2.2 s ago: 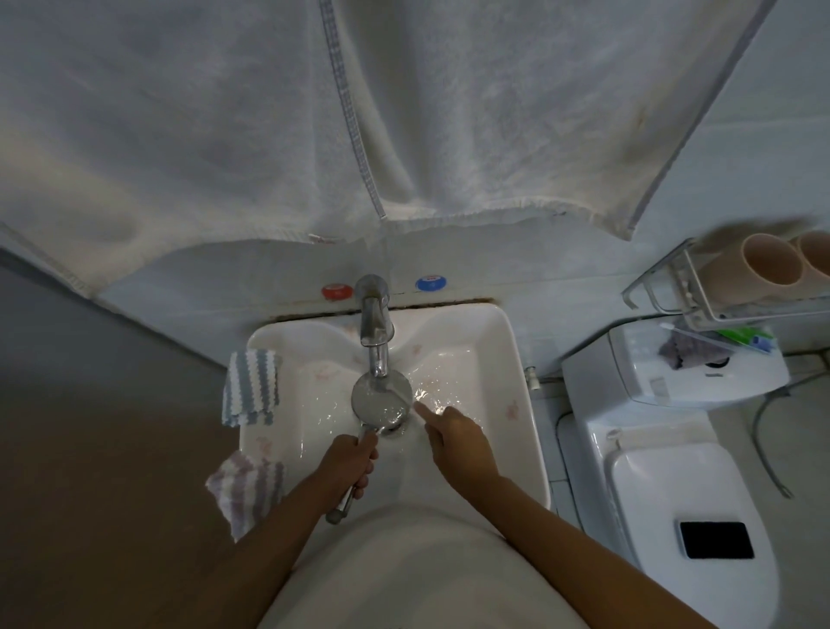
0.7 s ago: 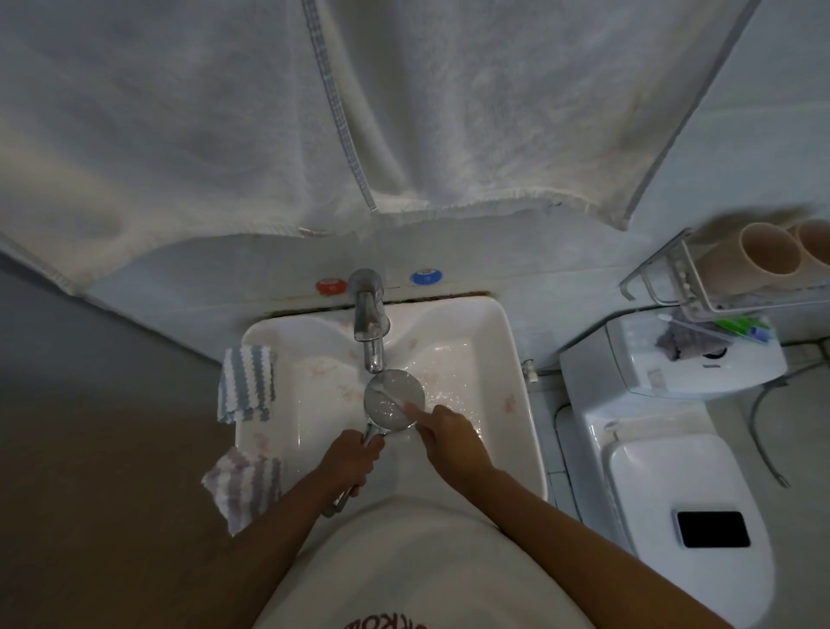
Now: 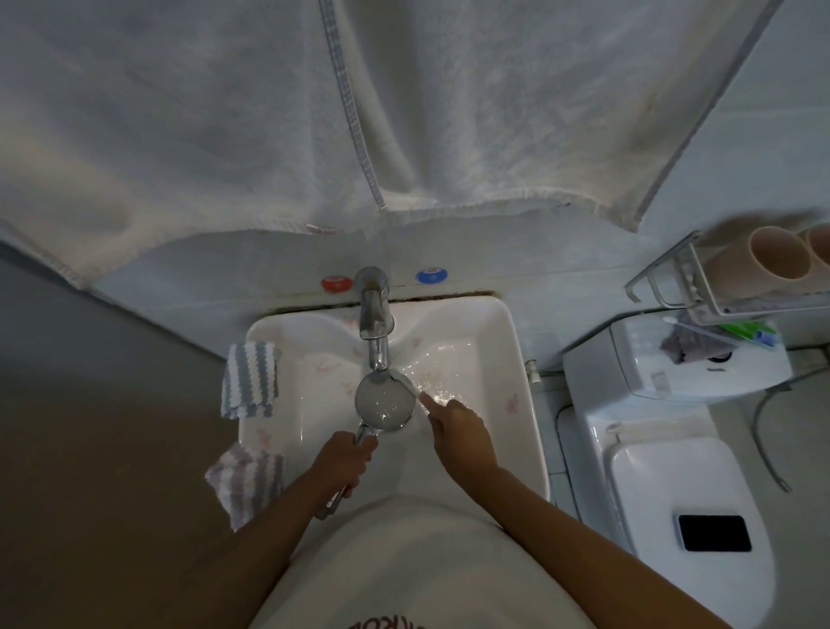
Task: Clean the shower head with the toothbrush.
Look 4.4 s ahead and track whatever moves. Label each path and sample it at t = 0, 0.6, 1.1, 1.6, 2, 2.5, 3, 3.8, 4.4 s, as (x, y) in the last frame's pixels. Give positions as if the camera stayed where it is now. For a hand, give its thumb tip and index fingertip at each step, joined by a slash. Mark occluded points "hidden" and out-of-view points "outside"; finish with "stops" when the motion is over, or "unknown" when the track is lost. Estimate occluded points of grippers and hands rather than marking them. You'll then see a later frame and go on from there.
chrome shower head: (385, 402) (369, 404) (376, 403) (359, 394) (359, 392) (354, 393) (363, 389) stops
white toothbrush with dark bristles: (420, 394) (412, 397) (416, 400) (400, 409) (409, 402) (407, 411) stops
left hand: (374, 439)/(369, 458) (361, 439)/(356, 462) (370, 440)/(364, 460) (365, 434)/(359, 453) (366, 433)/(361, 452) (363, 433)/(358, 450) (371, 432)/(365, 446) stops
right hand: (433, 413)/(420, 388) (426, 415)/(411, 390) (432, 416)/(417, 390) (425, 429)/(408, 409) (430, 420)/(414, 399) (427, 426)/(409, 406) (427, 432)/(409, 413) stops

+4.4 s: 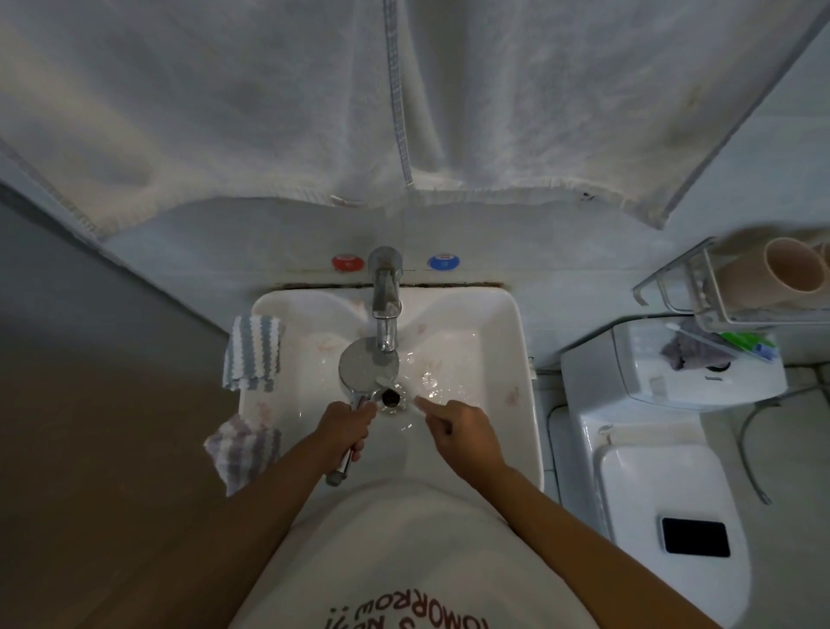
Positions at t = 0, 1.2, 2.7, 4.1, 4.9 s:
white toothbrush with dark bristles: (410, 398) (416, 386) (405, 404) (404, 402) (424, 377)
right hand: (433, 415)/(415, 397) (434, 407)/(422, 384) (430, 418)/(411, 399) (427, 420)/(410, 399) (441, 402)/(430, 378)

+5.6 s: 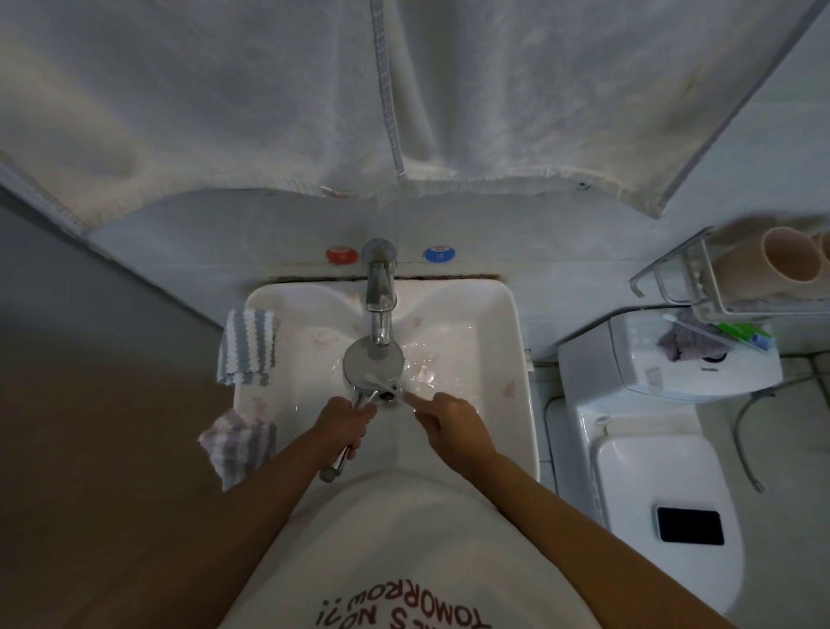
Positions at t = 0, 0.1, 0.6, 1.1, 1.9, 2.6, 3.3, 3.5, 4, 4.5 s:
chrome shower head: (372, 367) (371, 366) (371, 369) (379, 370) (385, 371) (381, 372) (381, 373) (387, 374) stops
white toothbrush with dark bristles: (399, 393) (396, 404) (406, 384) (426, 366) (427, 367) (413, 379) (390, 407) (421, 369) (409, 379) (400, 393)
right hand: (423, 410)/(404, 389) (418, 416)/(397, 396) (428, 404)/(413, 381) (440, 388)/(429, 362) (439, 389)/(430, 363) (429, 398)/(414, 376) (412, 415)/(392, 401) (435, 388)/(422, 364) (423, 395)/(409, 374) (415, 404)/(398, 383)

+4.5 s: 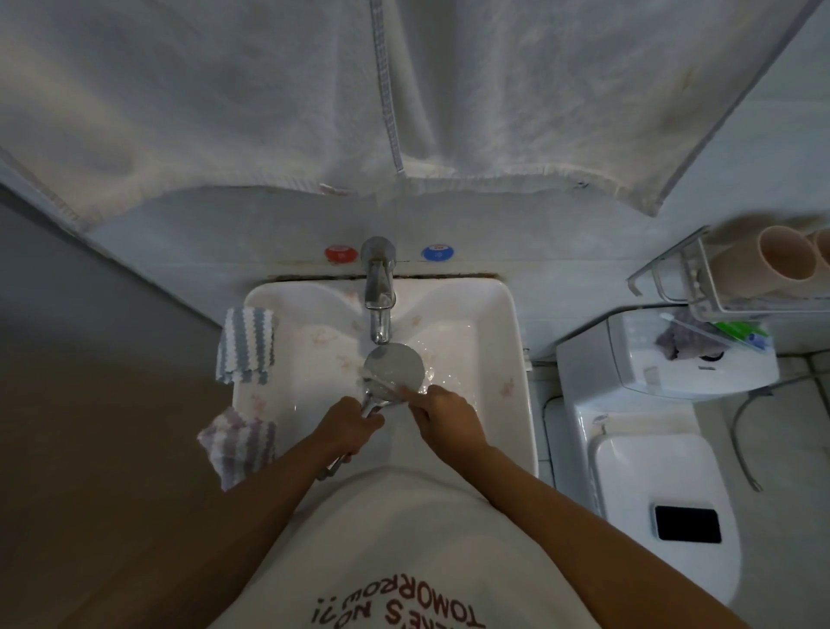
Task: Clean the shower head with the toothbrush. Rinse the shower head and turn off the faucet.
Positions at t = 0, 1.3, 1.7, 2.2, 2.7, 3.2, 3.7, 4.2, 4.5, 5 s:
chrome shower head: (392, 374) (374, 376) (377, 375) (385, 364) (378, 354) (384, 379) (386, 388) (386, 385) (379, 375) (382, 373)
white toothbrush with dark bristles: (399, 390) (457, 402) (454, 405) (452, 402) (450, 399) stops
left hand: (380, 416)/(366, 428) (366, 419)/(351, 430) (370, 419)/(359, 432) (381, 409)/(372, 422) (379, 368)/(364, 359) (373, 347)/(365, 363) (364, 353)/(368, 368) (382, 362)/(375, 358) (368, 342)/(365, 350) (371, 337)/(369, 349)
right hand: (414, 402)/(397, 382) (462, 423)/(466, 425) (471, 423)/(468, 418) (416, 348)/(412, 372) (370, 350)/(379, 349) (393, 351)/(382, 352) (405, 360)/(392, 374) (399, 354)/(389, 366) (382, 351)/(379, 353) (387, 344)/(383, 356)

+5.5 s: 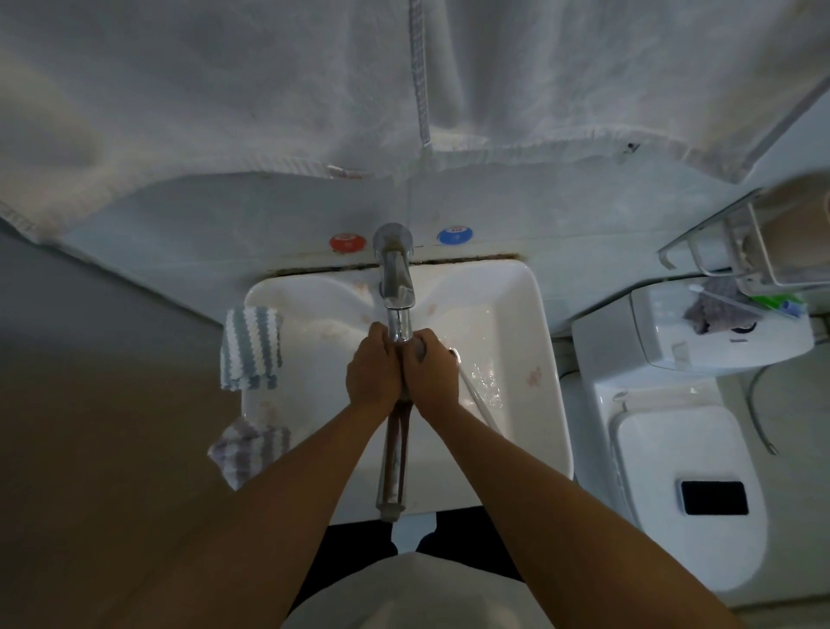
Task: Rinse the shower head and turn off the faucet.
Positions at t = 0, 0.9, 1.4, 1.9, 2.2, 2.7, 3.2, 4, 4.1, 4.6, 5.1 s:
chrome shower head: (402, 368) (405, 361) (407, 349) (400, 357) (398, 363) (407, 356) (410, 357) (393, 359) stops
left hand: (394, 334)/(389, 343) (402, 340)/(399, 337) (403, 368)/(391, 330) (405, 341)/(374, 340) (394, 334)/(378, 347) (429, 363)/(404, 335) (397, 333)/(392, 341) (366, 343)/(386, 362) (365, 338)/(384, 359) (354, 330)/(367, 354) (353, 333)/(375, 356)
right hand: (409, 339)/(405, 350) (406, 339)/(410, 333) (410, 347)/(421, 325) (409, 360)/(410, 328) (403, 359)/(401, 331) (430, 338)/(419, 339) (418, 334)/(419, 332) (377, 347)/(391, 348) (393, 340)/(405, 343) (380, 360)/(388, 354) (402, 340)/(401, 350)

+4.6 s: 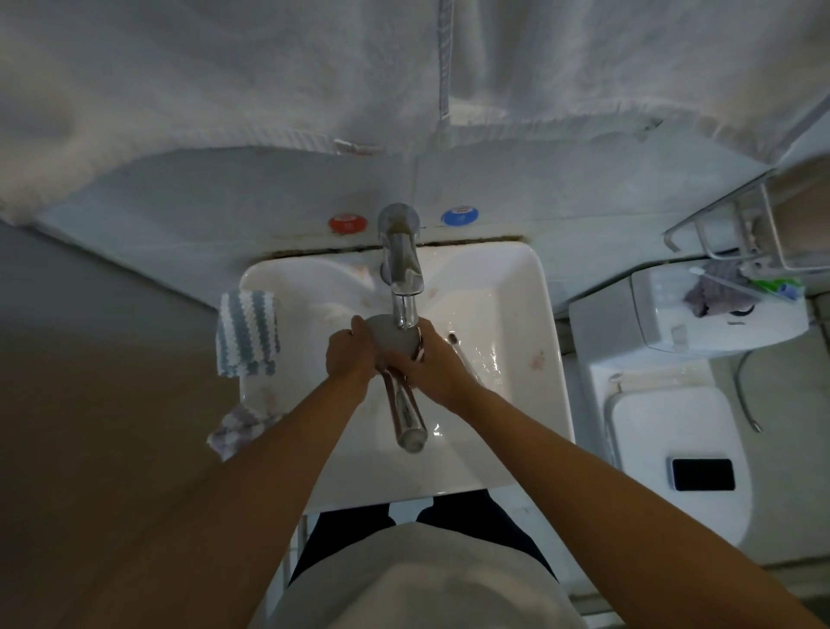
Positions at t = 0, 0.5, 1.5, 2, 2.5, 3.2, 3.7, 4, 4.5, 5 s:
chrome shower head: (392, 342) (391, 347) (421, 347) (414, 348) (407, 333) (418, 339) (432, 342) (447, 340) (476, 330) (530, 276)
left hand: (355, 315)/(368, 339) (354, 318)/(377, 341) (414, 364)/(404, 324) (409, 349)/(406, 320) (418, 370)/(429, 338) (405, 389)/(405, 359) (396, 273)/(407, 295) (395, 280)/(400, 317) (367, 353)/(384, 383) (337, 444)/(356, 459)
right hand: (384, 347)/(392, 340) (405, 325)/(404, 335) (420, 378)/(417, 399) (426, 376)/(429, 392) (439, 366)/(434, 382) (445, 364)/(441, 383) (455, 365)/(454, 376) (464, 380)/(473, 385) (502, 362)/(513, 367) (509, 318)/(514, 333)

